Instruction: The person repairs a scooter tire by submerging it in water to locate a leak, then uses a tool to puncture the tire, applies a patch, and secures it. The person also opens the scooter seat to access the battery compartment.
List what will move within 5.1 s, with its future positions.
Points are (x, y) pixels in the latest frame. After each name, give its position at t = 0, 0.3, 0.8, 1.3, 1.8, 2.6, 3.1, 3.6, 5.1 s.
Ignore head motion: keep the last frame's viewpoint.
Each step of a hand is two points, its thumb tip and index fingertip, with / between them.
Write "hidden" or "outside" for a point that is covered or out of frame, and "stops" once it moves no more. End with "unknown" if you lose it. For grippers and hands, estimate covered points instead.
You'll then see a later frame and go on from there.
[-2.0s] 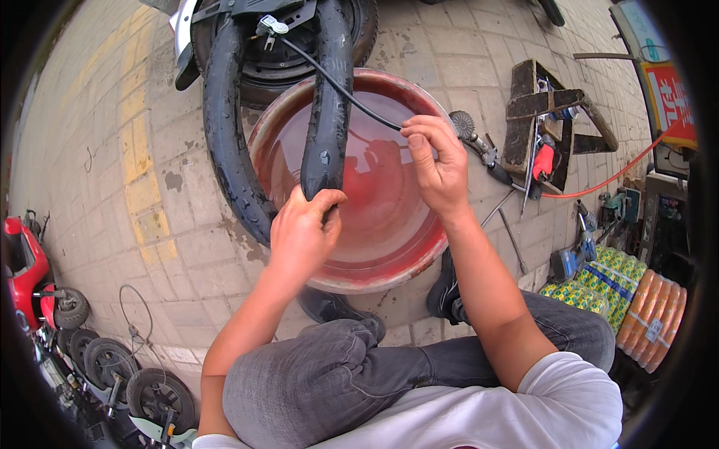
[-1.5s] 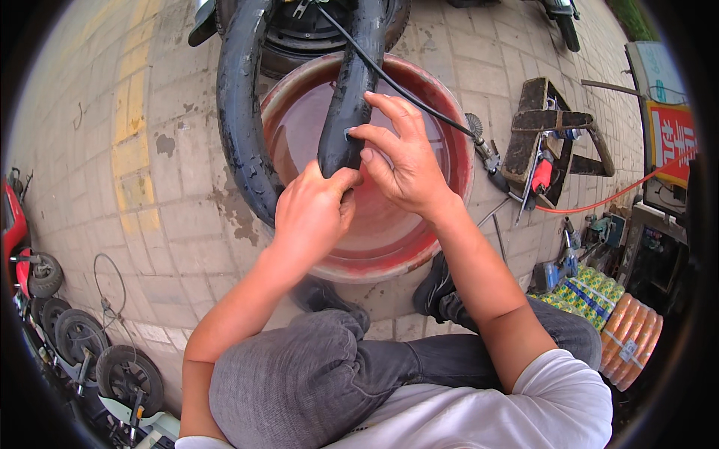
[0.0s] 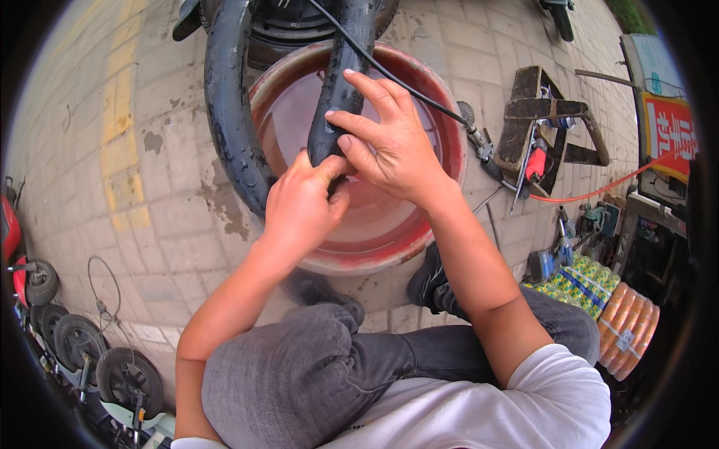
right hand: (345, 142)/(337, 121) (352, 142)/(346, 117) (357, 145)/(351, 119) (348, 152)/(343, 130) (337, 145)/(334, 127) (345, 148)/(341, 118) (342, 148)/(339, 122) (334, 134)/(333, 118) (345, 133)/(340, 106)

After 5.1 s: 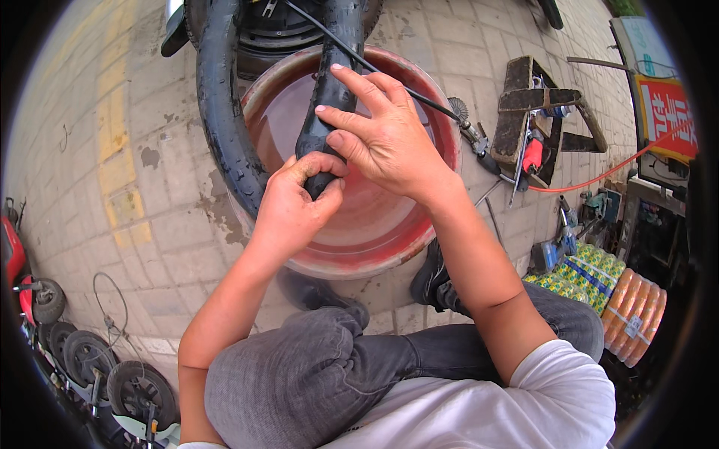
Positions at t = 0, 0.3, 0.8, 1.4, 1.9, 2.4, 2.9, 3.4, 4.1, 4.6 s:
black rubber inner tube: (329, 108) (328, 108) (326, 110) (316, 121) (302, 113) (320, 88) (353, 62) (385, 60) stops
left hand: (336, 184)/(336, 173) (335, 192)/(336, 174) (334, 192)/(336, 176) (322, 190)/(323, 185) (299, 186)/(298, 180) (284, 170)/(282, 157) (292, 78)/(289, 58) (528, 91)/(517, 76) (426, 80)/(420, 79) (451, 74)/(444, 73)
right hand: (332, 140)/(326, 113) (333, 143)/(331, 122) (338, 150)/(335, 121) (368, 115)/(365, 80) (390, 174)/(375, 149) (369, 188)/(370, 185) (336, 159)/(334, 157) (331, 191)/(328, 189) (344, 166)/(345, 160) (341, 165)/(340, 166)

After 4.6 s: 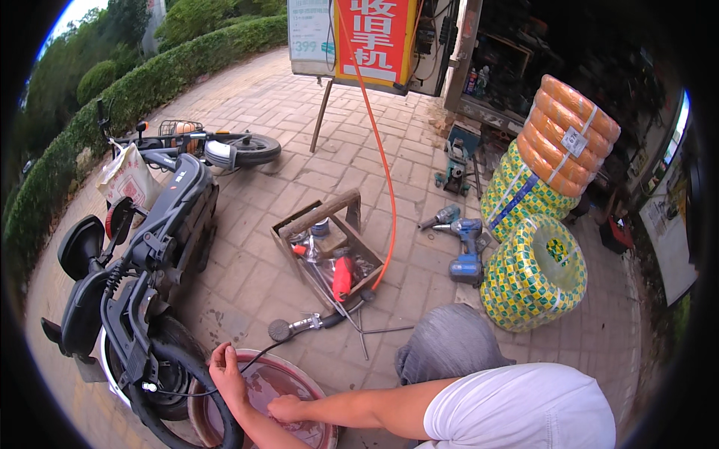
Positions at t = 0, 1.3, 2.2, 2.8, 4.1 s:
left hand: (227, 348)/(230, 345) (183, 274)/(182, 279) (235, 401)/(242, 394) (257, 392)/(273, 390) (271, 397)/(274, 394)
right hand: (274, 414)/(278, 413) (243, 412)/(241, 412) (252, 382)/(242, 406) (264, 385)/(266, 402) (262, 389)/(266, 378)

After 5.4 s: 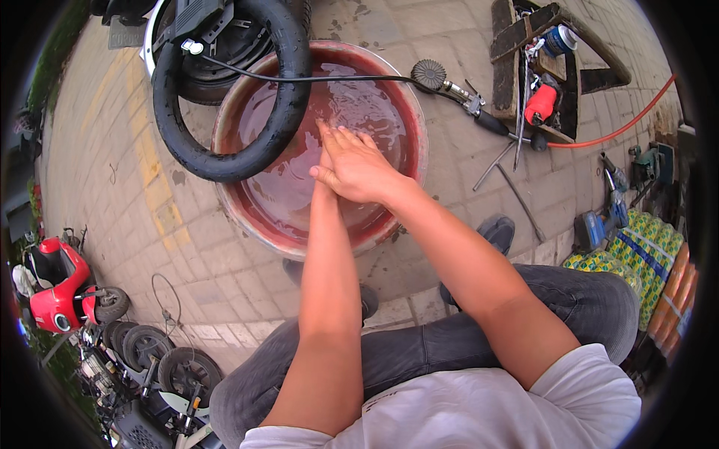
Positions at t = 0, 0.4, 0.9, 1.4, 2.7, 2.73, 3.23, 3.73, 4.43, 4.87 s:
left hand: (329, 125)/(351, 131) (346, 161)/(373, 119) (295, 159)/(332, 139) (299, 199)/(314, 193) (257, 358)/(248, 331) (256, 360)/(249, 335) (171, 360)/(176, 355) (309, 373)/(308, 370) (318, 406)/(321, 394) outside
right hand: (312, 168)/(328, 132) (339, 117)/(342, 108) (313, 169)/(312, 158) (326, 143)/(330, 155) (252, 329)/(248, 328) (256, 333)/(250, 332) (186, 378)/(182, 372) (296, 310)/(295, 302) (316, 346)/(314, 337) (117, 447)/(151, 435)

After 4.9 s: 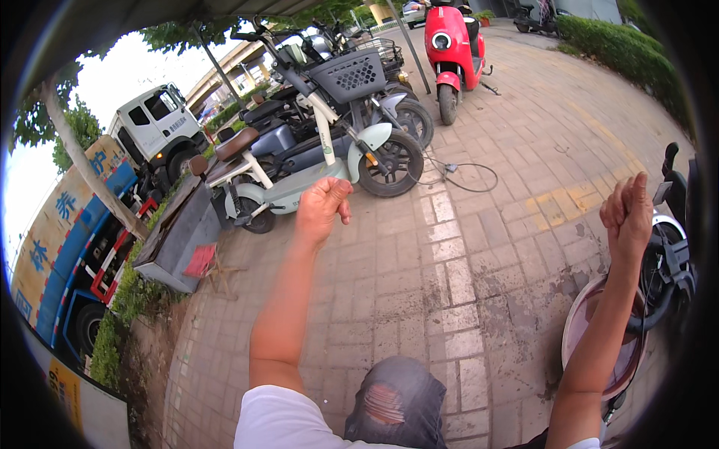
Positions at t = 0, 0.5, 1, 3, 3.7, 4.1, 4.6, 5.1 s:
left hand: (346, 192)/(350, 201) (444, 310)/(449, 310) (447, 293)/(455, 304) (379, 299)/(391, 302) (491, 269)/(490, 273) (477, 265)/(472, 268) (411, 259)/(406, 262) (567, 293)/(561, 285)
right hand: (642, 184)/(625, 215) (455, 323)/(451, 309) (443, 334)/(440, 323) (598, 391)/(593, 393) unknown

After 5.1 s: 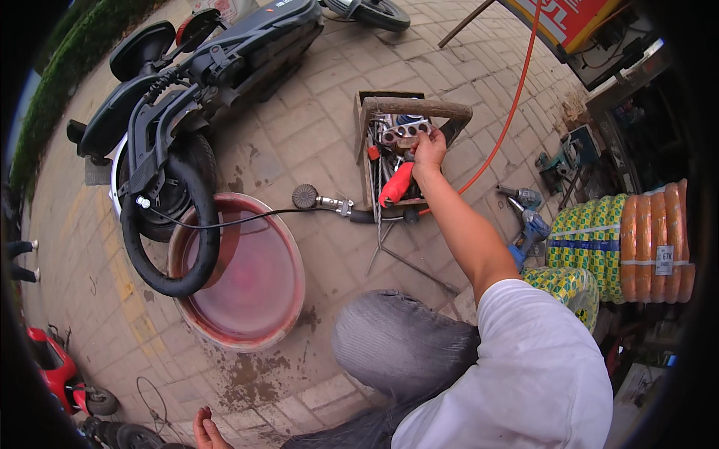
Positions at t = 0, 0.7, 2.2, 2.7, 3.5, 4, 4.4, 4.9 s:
foil strip of round tire patches: (406, 132) hidden outside (329, 387) (461, 177) stops
single tire patch: hidden hidden hidden (150, 321) (204, 349) (207, 350) (203, 347) (194, 341)
left hand: (209, 422)/(204, 411) (244, 345)/(199, 330) (235, 310)/(233, 313) (138, 325)/(142, 317) (196, 353)/(197, 337) (211, 356)/(198, 339) (178, 402)/(178, 393) (156, 420)/(157, 410)
right hand: (419, 128)/(424, 125) (210, 307)/(203, 278) (243, 314)/(224, 293) (261, 252)/(256, 229) (232, 311)/(232, 293) (208, 355)/(209, 343) (410, 250)/(411, 244) (198, 352)/(189, 327)

